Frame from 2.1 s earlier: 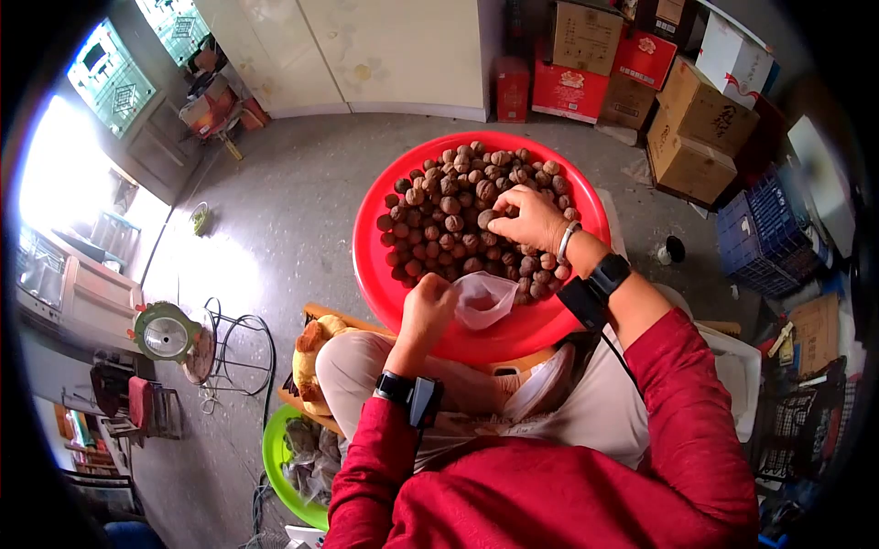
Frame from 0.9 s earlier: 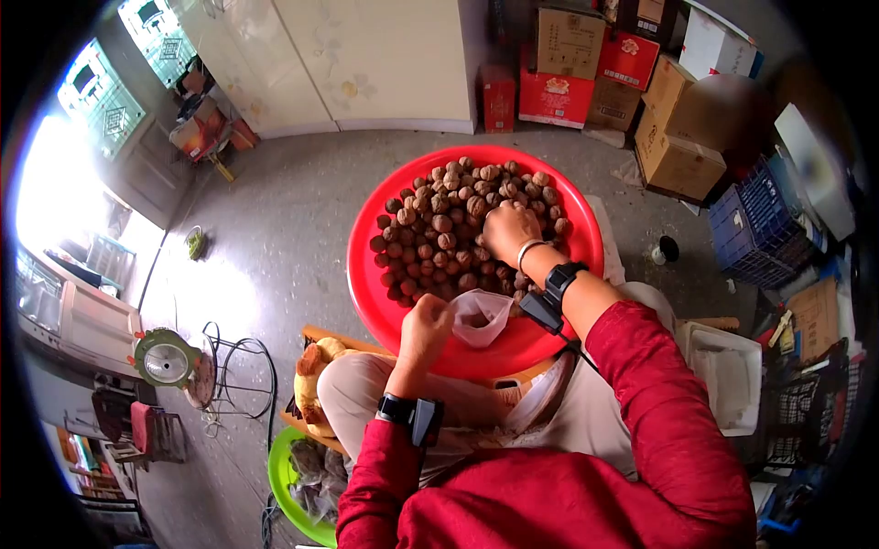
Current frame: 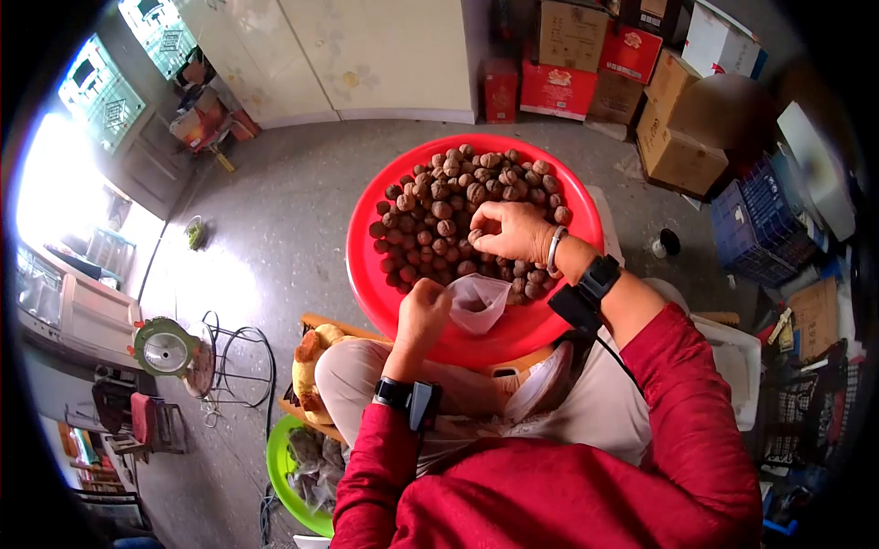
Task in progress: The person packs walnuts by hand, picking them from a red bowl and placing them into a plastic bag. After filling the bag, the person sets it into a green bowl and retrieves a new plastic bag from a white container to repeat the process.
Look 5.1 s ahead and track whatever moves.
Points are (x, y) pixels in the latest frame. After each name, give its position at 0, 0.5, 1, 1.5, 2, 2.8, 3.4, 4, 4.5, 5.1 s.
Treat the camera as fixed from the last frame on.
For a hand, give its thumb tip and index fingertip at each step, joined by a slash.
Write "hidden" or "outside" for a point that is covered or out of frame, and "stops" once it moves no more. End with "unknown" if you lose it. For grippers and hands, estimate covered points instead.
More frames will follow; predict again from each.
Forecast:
right hand: (476, 234)/(478, 226) (501, 235)/(505, 228) (545, 215)/(549, 208) (518, 233)/(525, 224) (515, 229)/(521, 223) (502, 245)/(501, 226) (521, 240)/(523, 235) (520, 233)/(523, 227) (496, 247)/(493, 232) (515, 256)/(518, 243)

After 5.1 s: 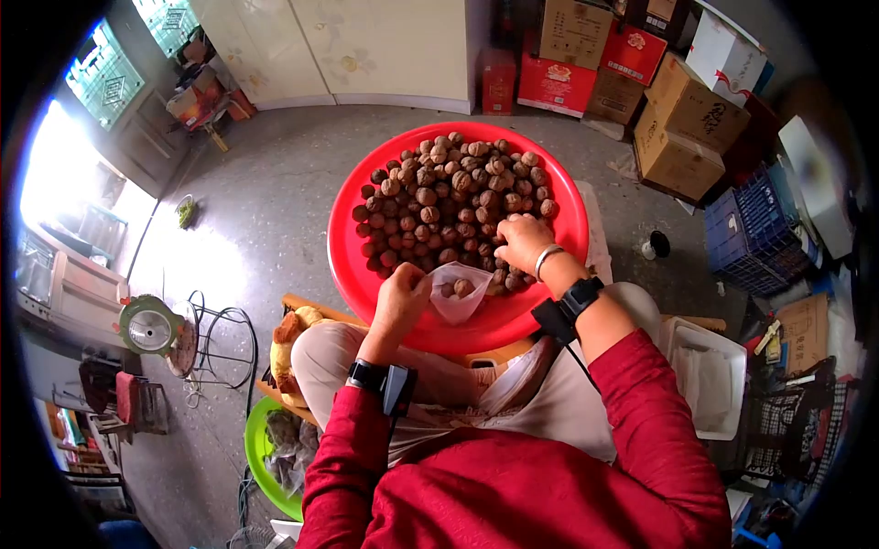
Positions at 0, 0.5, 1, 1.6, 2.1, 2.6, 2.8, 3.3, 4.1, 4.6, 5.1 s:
brown walnut: hidden (502, 254) (492, 234) (480, 228) hidden hidden hidden hidden hidden hidden hidden
brown walnut: hidden hidden hidden hidden hidden (513, 237) (508, 238) (474, 235) hidden hidden hidden
brown walnut: hidden hidden hidden hidden hidden hidden hidden hidden (502, 260) (501, 261) (477, 240)
right hand: (498, 247)/(501, 233) (503, 256)/(510, 244) (489, 229)/(496, 225) (477, 231)/(479, 219) (519, 243)/(517, 239) (517, 240)/(514, 230) (503, 235)/(506, 231) (474, 237)/(481, 227) (514, 260)/(505, 254) (520, 265)/(513, 261) (482, 243)/(480, 227)

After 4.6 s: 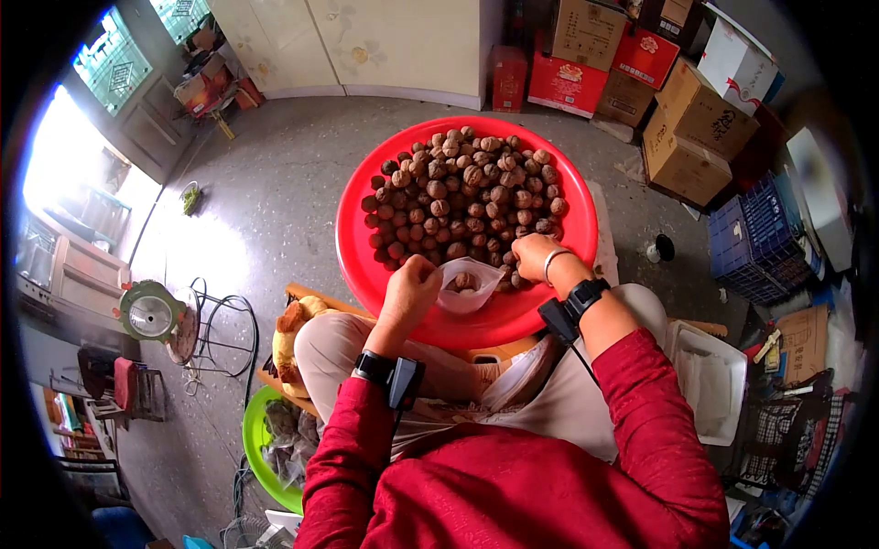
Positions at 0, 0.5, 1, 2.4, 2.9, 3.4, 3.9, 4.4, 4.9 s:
brown walnut: (510, 257) (488, 235) hidden hidden hidden hidden hidden hidden hidden
brown walnut: hidden hidden hidden (501, 254) (486, 241) hidden hidden hidden hidden
right hand: (528, 262)/(521, 257) (493, 238)/(492, 222) (499, 243)/(500, 232) (499, 254)/(507, 247) (484, 244)/(485, 238) (512, 284)/(504, 273) (514, 299)/(502, 283) (518, 301)/(514, 288) (499, 246)/(501, 236)

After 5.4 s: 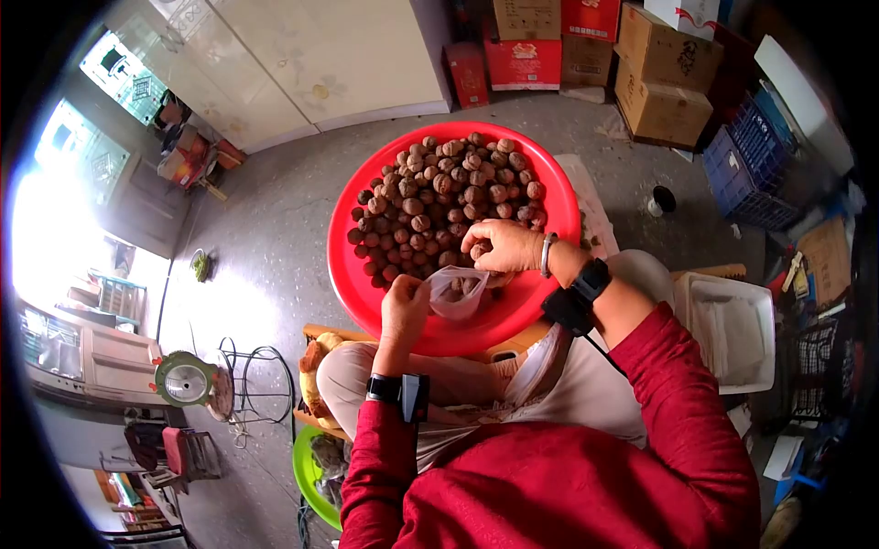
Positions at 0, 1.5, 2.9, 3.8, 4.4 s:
right hand: (472, 258)/(467, 251) (495, 287)/(490, 280) (479, 242)/(481, 234) (458, 254)/(459, 240) (491, 206)/(497, 199)

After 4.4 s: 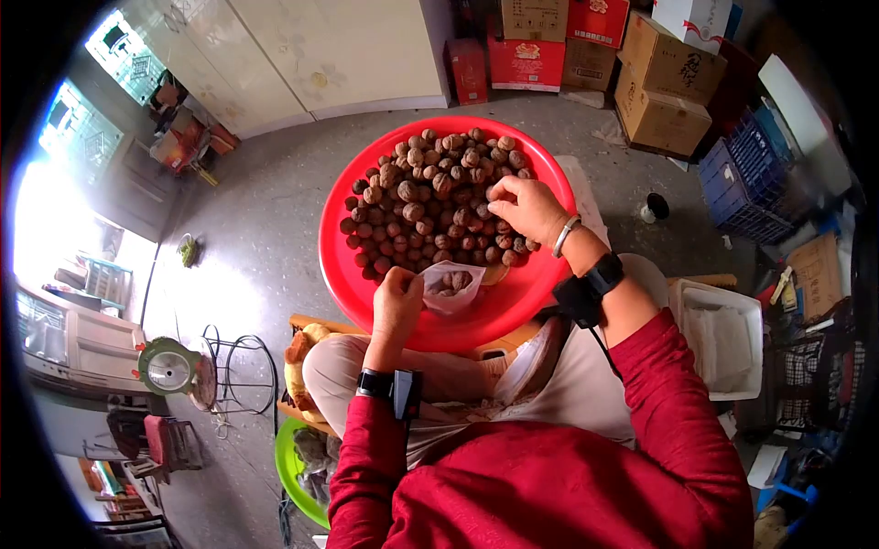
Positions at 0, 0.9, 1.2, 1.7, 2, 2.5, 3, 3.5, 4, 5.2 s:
brown walnut: hidden hidden hidden hidden (467, 213) (441, 239) hidden hidden hidden hidden
left hand: (420, 274)/(415, 277) (428, 281)/(425, 283) (424, 279)/(421, 280) (424, 279)/(422, 280) (424, 278)/(420, 280) (418, 275)/(416, 277) (418, 276)/(416, 278) (417, 273)/(416, 276) (415, 272)/(418, 267) (433, 290)/(431, 283)
right hand: (491, 201)/(497, 196) (495, 214)/(496, 211) (479, 227)/(467, 221) (478, 233)/(470, 229) (464, 209)/(471, 209) (446, 244)/(443, 225) (490, 240)/(491, 238) (508, 288)/(501, 276) (475, 236)/(469, 228) (464, 269)/(461, 270)

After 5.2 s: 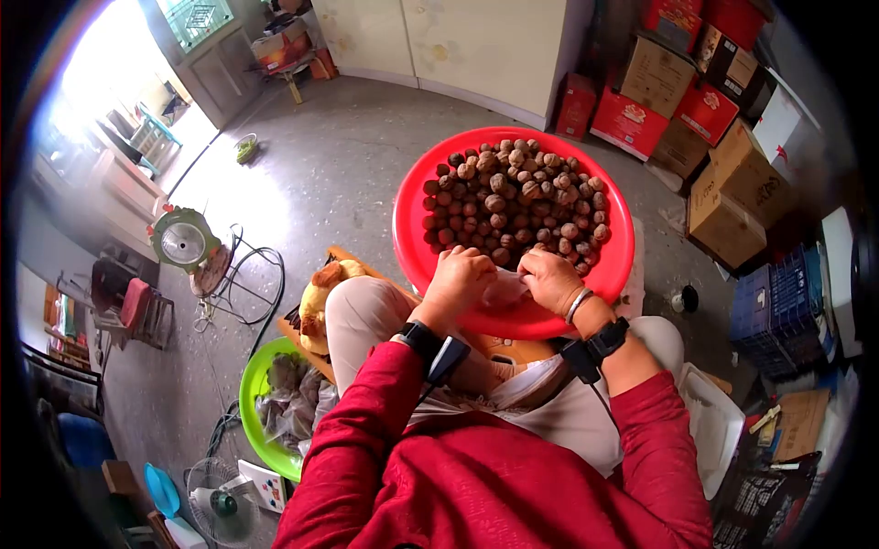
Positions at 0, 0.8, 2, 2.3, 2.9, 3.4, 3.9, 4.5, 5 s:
small clear plastic bag: (504, 288) (499, 292) (227, 421) (265, 462) (283, 443) (293, 437) (292, 428) hidden hidden
left hand: (490, 274)/(490, 268) (493, 273)/(491, 266) (205, 426)/(207, 429) (246, 468)/(248, 471) (257, 449)/(259, 447) (309, 430)/(291, 419) (316, 431)/(302, 415) (286, 346)/(285, 339) (420, 241)/(426, 228)
right hand: (526, 268)/(522, 268) (524, 271)/(521, 267) (547, 266)/(548, 263) (551, 268)/(552, 265) (549, 270)/(550, 269) (554, 269)/(556, 270) (545, 273)/(546, 270) (553, 267)/(558, 265) (628, 278)/(632, 275)

